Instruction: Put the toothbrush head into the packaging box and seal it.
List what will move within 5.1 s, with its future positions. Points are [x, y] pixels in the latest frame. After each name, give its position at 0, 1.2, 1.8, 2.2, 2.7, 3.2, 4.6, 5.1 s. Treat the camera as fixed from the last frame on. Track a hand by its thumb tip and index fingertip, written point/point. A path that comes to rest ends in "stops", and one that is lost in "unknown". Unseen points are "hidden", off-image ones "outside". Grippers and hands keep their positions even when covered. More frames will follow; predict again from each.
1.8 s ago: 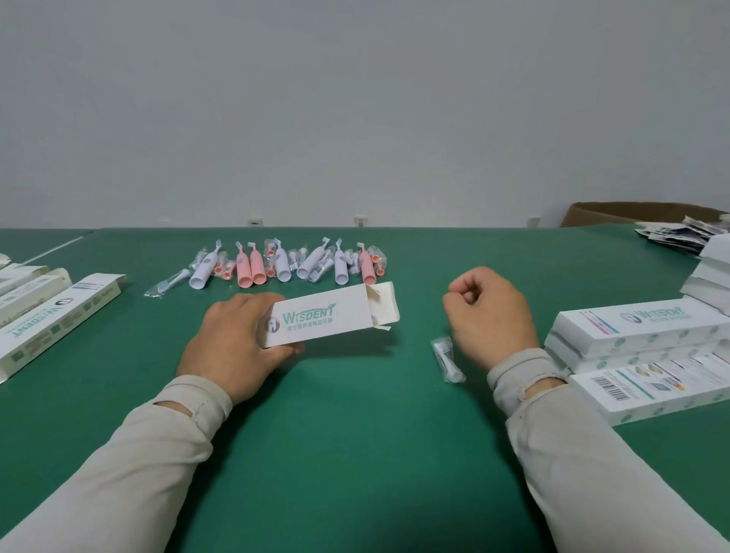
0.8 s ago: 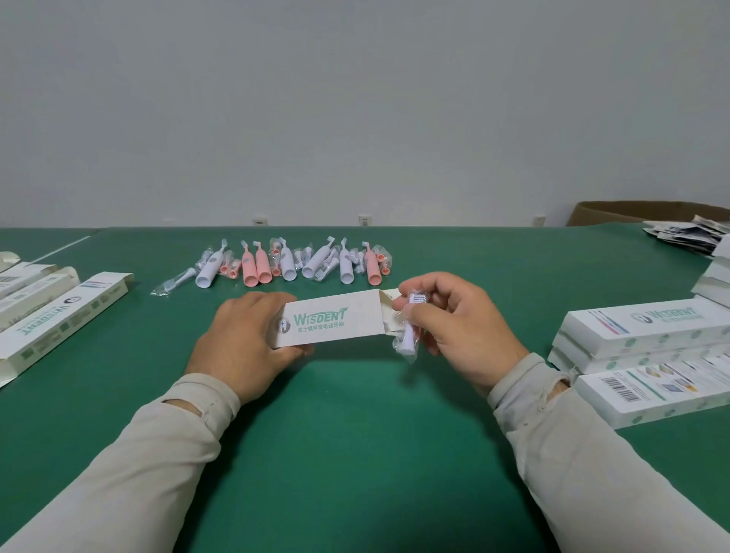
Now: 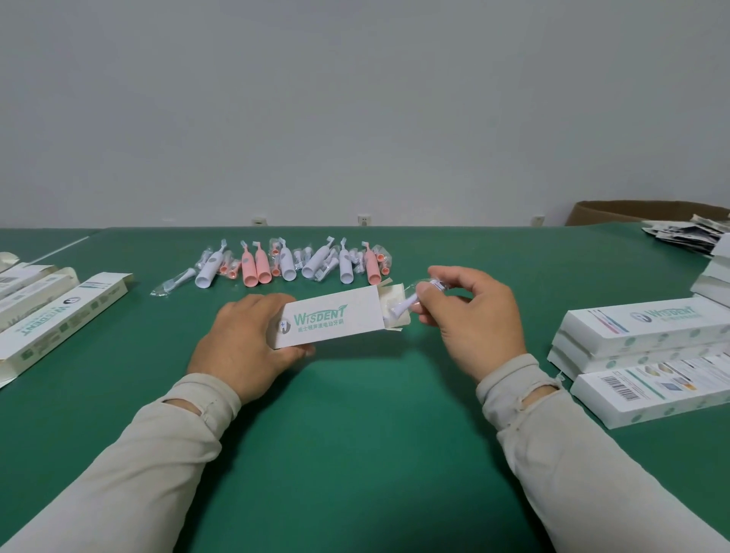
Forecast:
white Wisdent packaging box: [327, 317] [337, 320] [335, 317] [334, 319] [333, 313] [336, 314] outside [729, 387]
left hand: [308, 345]/[297, 304] [322, 347]/[307, 305] [319, 347]/[304, 305] [319, 348]/[306, 305] [320, 342]/[303, 301] [319, 337]/[302, 293] [687, 419]/[650, 368] [677, 398]/[621, 366]
right hand: [423, 285]/[428, 273] [399, 320]/[390, 309] [395, 313]/[385, 293] [394, 311]/[386, 295] [397, 298]/[394, 293] [398, 297]/[399, 312] unknown

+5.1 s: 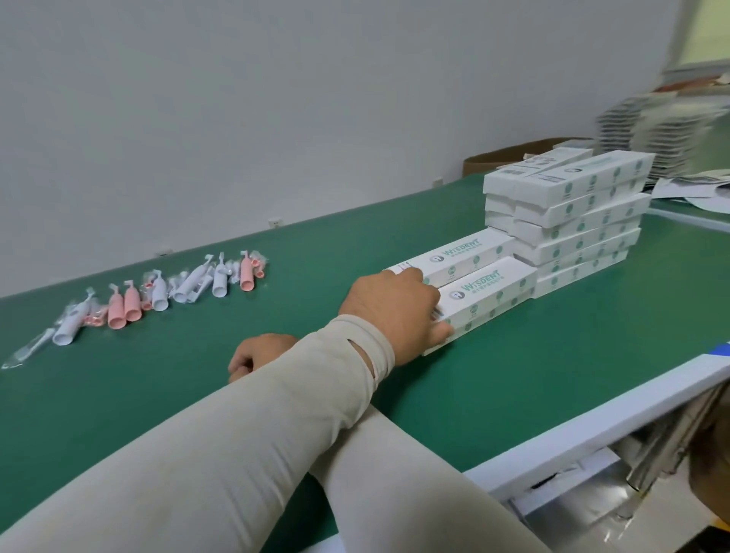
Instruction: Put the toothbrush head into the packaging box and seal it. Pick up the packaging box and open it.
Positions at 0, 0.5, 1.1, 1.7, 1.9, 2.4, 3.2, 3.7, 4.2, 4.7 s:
white Wisdent packaging box: [473, 296] [350, 322] stops
white Wisdent packaging box: outside outside outside outside outside outside [115, 322] [108, 341] [108, 343] [113, 355]
left hand: [451, 316]/[423, 303] [148, 352]/[144, 365] outside outside outside outside/[15, 336] [96, 299]/[151, 304] [77, 311]/[133, 326] [92, 305]/[151, 328] [85, 309]/[150, 323]

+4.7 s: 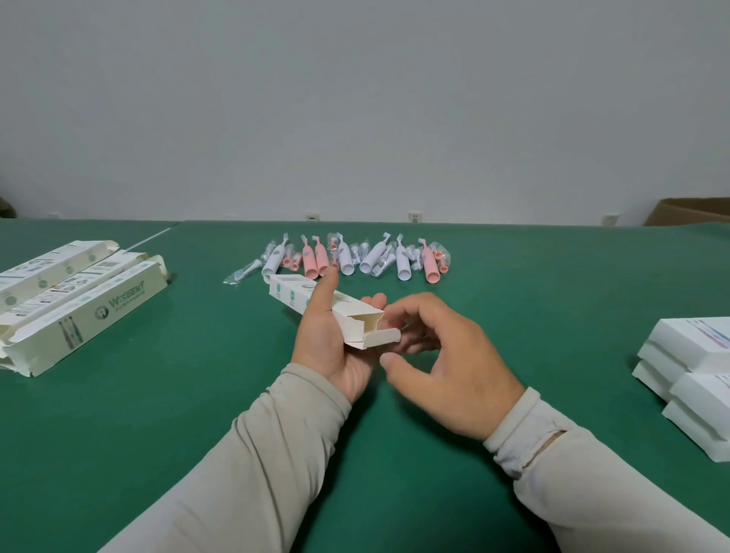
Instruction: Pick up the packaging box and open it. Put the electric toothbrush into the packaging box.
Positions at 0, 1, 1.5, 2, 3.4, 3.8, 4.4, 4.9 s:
white Wisdent packaging box: [328, 309] [401, 282] [412, 308] [407, 299] [345, 272] [336, 272] [341, 272] [356, 282]
pink electric toothbrush: [429, 263] [429, 263] [429, 263] [429, 263] [429, 263] [429, 260] [447, 329] [447, 381]
left hand: [340, 261]/[370, 291] [395, 326]/[364, 292] [397, 342]/[374, 302] [390, 335]/[368, 294] [334, 303]/[307, 271] [329, 298]/[302, 272] [335, 300]/[307, 273] [348, 320]/[320, 283]
right hand: [386, 354]/[382, 328] [487, 263]/[468, 282] [487, 292]/[481, 291] [481, 283]/[481, 302] [471, 247]/[469, 229] [436, 259]/[435, 273] [438, 302]/[452, 304] [425, 350]/[458, 365]

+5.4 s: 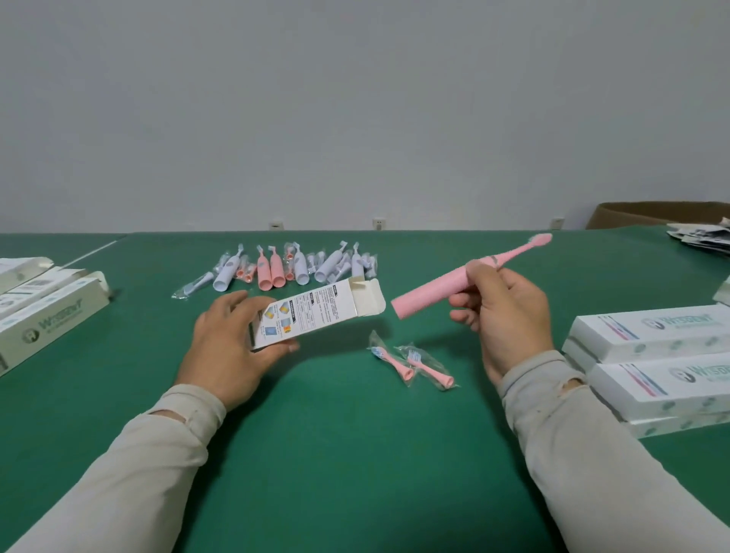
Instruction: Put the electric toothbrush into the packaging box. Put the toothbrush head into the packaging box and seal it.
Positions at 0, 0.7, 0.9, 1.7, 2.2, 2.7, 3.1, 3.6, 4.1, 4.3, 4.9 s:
white Wisdent packaging box: [306, 314] [317, 318] [311, 315] [322, 322] [326, 323] [331, 326] [318, 320] [314, 312] [328, 322] stops
pink electric toothbrush: [459, 280] [397, 306] [388, 304] [383, 330] [387, 330] hidden hidden hidden hidden hidden hidden
wrapped pink toothbrush head: [391, 360] [391, 360] [391, 360] [391, 360] [391, 360] [391, 360] [391, 360] [378, 365] [423, 304] [418, 298] [406, 309]
left hand: [292, 346]/[273, 304] [304, 353]/[291, 309] [298, 346]/[280, 305] [303, 351]/[288, 305] [307, 354]/[292, 307] [312, 361]/[297, 316] [290, 353]/[283, 314] [292, 344]/[278, 306] [298, 353]/[291, 310] [301, 355]/[296, 310] [305, 354]/[296, 311]
right hand: [470, 266]/[460, 278] [399, 315]/[397, 295] [440, 285]/[441, 279] [387, 329]/[378, 333] [386, 329]/[376, 325] [386, 332]/[377, 335] [433, 308]/[425, 312] [383, 354]/[378, 351] [421, 303]/[421, 278] [415, 294]/[431, 280] [419, 295]/[421, 289]

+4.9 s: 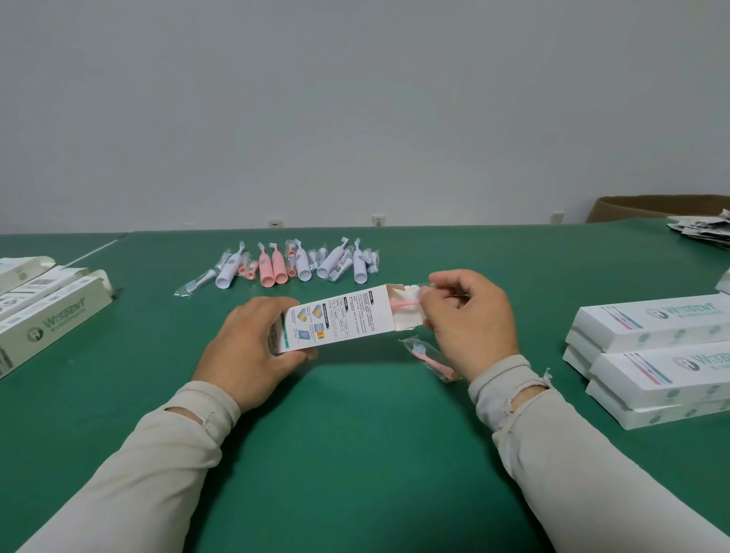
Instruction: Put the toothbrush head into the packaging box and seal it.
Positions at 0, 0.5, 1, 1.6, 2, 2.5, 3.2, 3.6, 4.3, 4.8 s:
wrapped pink toothbrush head: [433, 361] [433, 361] [428, 362] [422, 362] [427, 288] [415, 299] [403, 300] hidden hidden hidden
right hand: [423, 288]/[425, 282] [410, 293]/[406, 293] [402, 324]/[392, 320] [414, 360]/[419, 359] [433, 273]/[457, 266] [423, 281]/[436, 286] [404, 295]/[401, 292] [411, 307]/[408, 306] [408, 311]/[396, 280] [404, 301]/[391, 276]

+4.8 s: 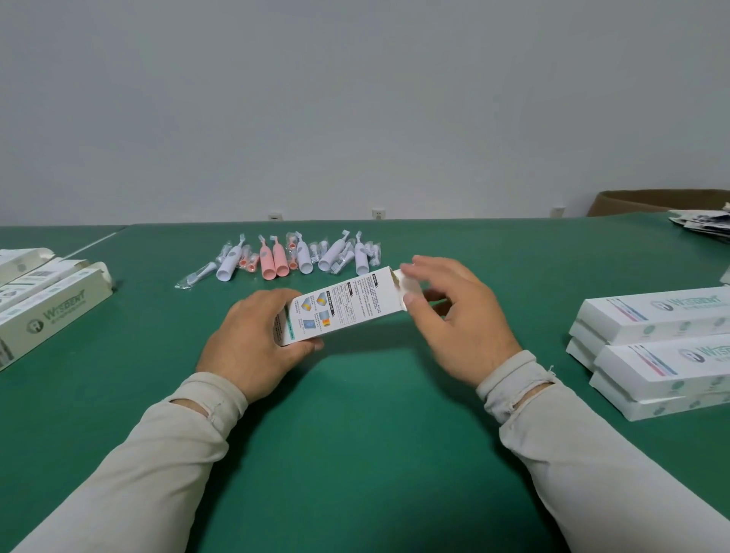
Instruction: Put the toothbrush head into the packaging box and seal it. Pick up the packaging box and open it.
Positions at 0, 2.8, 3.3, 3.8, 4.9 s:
white Wisdent packaging box: [342, 306] [631, 340] stops
white Wisdent packaging box: [52, 314] [52, 314] [52, 314] [58, 309] [274, 273]
left hand: [319, 339]/[305, 299] [665, 333]/[627, 307] [239, 365]/[231, 360] [31, 348]/outside [239, 258]/[281, 252]

